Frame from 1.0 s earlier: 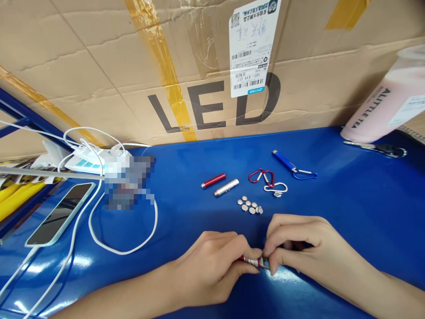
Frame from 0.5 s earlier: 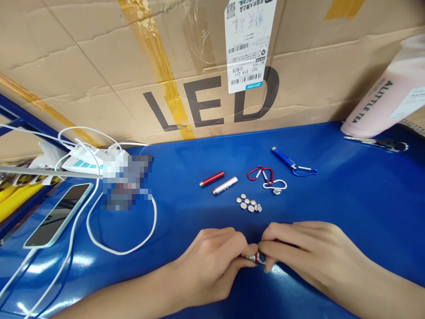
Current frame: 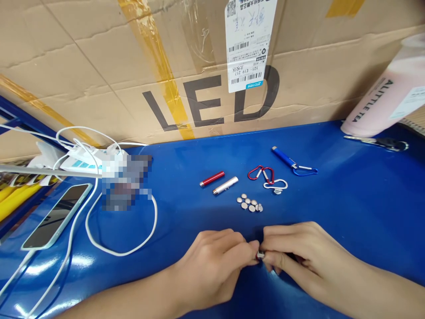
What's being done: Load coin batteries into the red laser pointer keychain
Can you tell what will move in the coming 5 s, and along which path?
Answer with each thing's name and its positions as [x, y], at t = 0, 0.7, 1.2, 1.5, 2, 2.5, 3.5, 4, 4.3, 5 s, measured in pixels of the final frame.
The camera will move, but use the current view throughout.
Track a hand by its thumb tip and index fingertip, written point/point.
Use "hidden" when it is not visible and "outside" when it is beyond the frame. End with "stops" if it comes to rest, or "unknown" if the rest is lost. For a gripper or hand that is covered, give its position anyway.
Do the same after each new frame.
red laser pointer body with label: [254, 255] [248, 249] [251, 249] [248, 247] [240, 245] [236, 244] [243, 240] [250, 259] [248, 259] [242, 245]
silver end cap: [261, 255] [262, 247] [263, 247] [260, 244] [257, 240] [253, 237] [257, 241] [263, 261] [262, 261] [256, 246]
left hand: [251, 254]/[258, 260] [257, 256]/[265, 246] [254, 250]/[268, 242] [255, 249]/[263, 241] [251, 250]/[257, 240] [248, 244]/[255, 236] [244, 242]/[255, 244] [257, 260]/[252, 269] [256, 261]/[258, 264] [248, 248]/[259, 246]
right hand: [262, 249]/[272, 274] [261, 245]/[273, 268] [260, 246]/[269, 268] [257, 246]/[268, 263] [257, 242]/[260, 243] [259, 236]/[252, 237] [283, 234]/[261, 240] [261, 250]/[267, 263] [258, 257]/[270, 270] [264, 244]/[261, 235]

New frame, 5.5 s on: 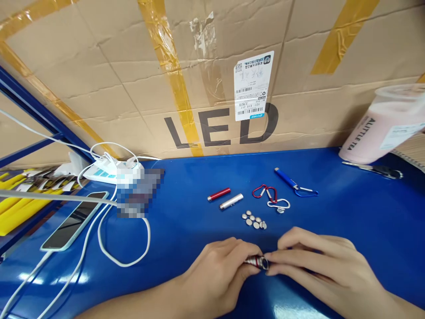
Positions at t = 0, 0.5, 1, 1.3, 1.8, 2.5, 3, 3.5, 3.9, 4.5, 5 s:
red laser pointer body with label: [253, 261] [258, 275] [258, 281] [260, 279] [254, 273] [239, 243] [234, 237] [231, 246] [231, 242] [229, 253] [235, 253]
silver end cap: [264, 262] [270, 279] [264, 282] [266, 279] [265, 275] [275, 221] [280, 218] stops
silver end cap: [280, 210] [280, 210] [280, 210] [280, 210] [280, 210] [280, 210] [279, 207] [279, 208] [279, 208] [272, 217] [265, 224]
left hand: [257, 263]/[262, 267] [262, 277]/[266, 282] [256, 275]/[256, 293] [252, 273]/[261, 285] [256, 271]/[267, 272] [244, 244]/[251, 241] [238, 237]/[249, 236] [242, 241]/[250, 242] [240, 240]/[241, 236] [249, 252]/[239, 246] [247, 248]/[250, 249]
right hand: [275, 261]/[267, 261] [263, 271]/[275, 284] [254, 275]/[270, 289] [255, 276]/[273, 290] [259, 273]/[278, 285] [288, 217]/[280, 221] [291, 208]/[279, 208] [294, 211]/[277, 207] [289, 214]/[277, 206] [280, 217]/[272, 213] [279, 223]/[269, 225]

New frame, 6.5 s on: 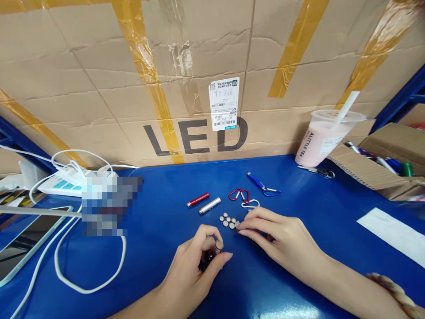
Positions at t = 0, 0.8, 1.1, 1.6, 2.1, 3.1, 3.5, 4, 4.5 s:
red laser pointer body with label: [210, 254] [213, 255] [208, 240] [222, 248] [225, 255] [232, 265] [226, 259] stops
silver end cap: [238, 227] [237, 230] [237, 235] [236, 242] [238, 253] [239, 264] [235, 259] [234, 252] [236, 256]
left hand: [226, 249]/[220, 247] [225, 252]/[228, 251] [217, 236]/[219, 234] [224, 250]/[232, 246] [229, 256]/[234, 256] [227, 264]/[240, 256] [228, 257]/[237, 252] [228, 255]/[233, 250] [233, 260]/[234, 255]
right hand: [245, 226]/[238, 230] [245, 231]/[238, 233] [243, 233]/[237, 236] [241, 240]/[238, 245] [236, 249]/[241, 255] [232, 269]/[246, 270] [229, 259]/[239, 258] [238, 254]/[234, 248] [247, 247]/[236, 253]

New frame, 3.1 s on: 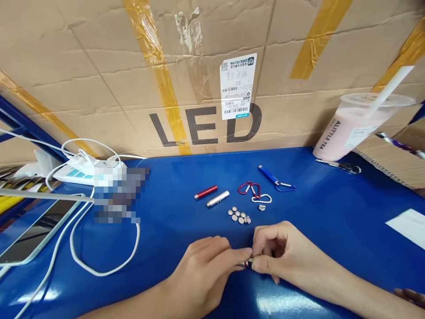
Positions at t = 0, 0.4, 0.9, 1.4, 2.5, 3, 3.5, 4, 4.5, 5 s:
red laser pointer body with label: [243, 263] [236, 257] [234, 251] [235, 254] [240, 269] [240, 265] [237, 264] [237, 263] [240, 261] [239, 260]
silver end cap: [250, 261] [246, 256] [245, 250] [247, 254] [249, 267] [247, 261] [248, 260] [249, 259] [248, 257] [249, 254]
left hand: [237, 262]/[251, 253] [239, 255]/[248, 250] [239, 252]/[244, 247] [244, 259]/[245, 252] [245, 267]/[234, 273] [242, 259]/[233, 269] [247, 265]/[242, 261] [247, 266]/[245, 258] [248, 265]/[248, 259] [245, 262]/[250, 253]
right hand: [243, 266]/[257, 268] [240, 256]/[250, 255] [250, 252]/[245, 245] [260, 245]/[248, 251] [255, 251]/[254, 269] [248, 252]/[252, 267] [246, 255]/[251, 265] [246, 255]/[249, 262] [240, 254]/[249, 258] [243, 249]/[250, 258]

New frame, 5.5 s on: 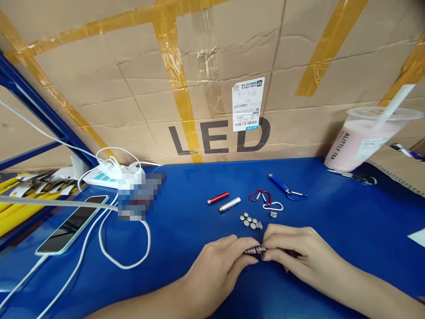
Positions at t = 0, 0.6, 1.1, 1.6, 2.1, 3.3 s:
left hand: [257, 252]/[261, 251] [254, 257]/[264, 258] [243, 252]/[271, 250] [247, 246]/[262, 242] [247, 249]/[263, 247] [251, 255]/[255, 265]
right hand: [260, 247]/[264, 263] [269, 253]/[271, 271] [253, 258]/[274, 289] [258, 253]/[262, 250] [270, 245]/[263, 252] [259, 260]/[272, 266]

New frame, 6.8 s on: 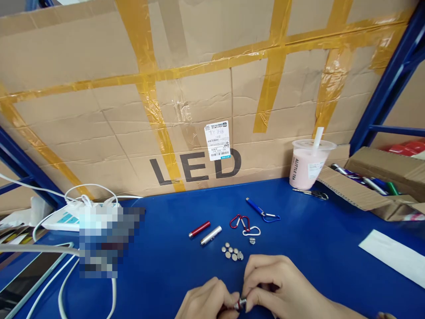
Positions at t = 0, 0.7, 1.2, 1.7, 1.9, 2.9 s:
red laser pointer body with label: hidden hidden [225, 288] [219, 287] [222, 283] [235, 302]
silver end cap: [242, 303] [239, 295] [237, 289] [234, 281] [234, 280] [241, 301]
right hand: [238, 296]/[243, 308] [254, 311]/[253, 315] [235, 290]/[240, 288] [237, 281]/[233, 279] [240, 277]/[236, 278] [234, 295]/[247, 312]

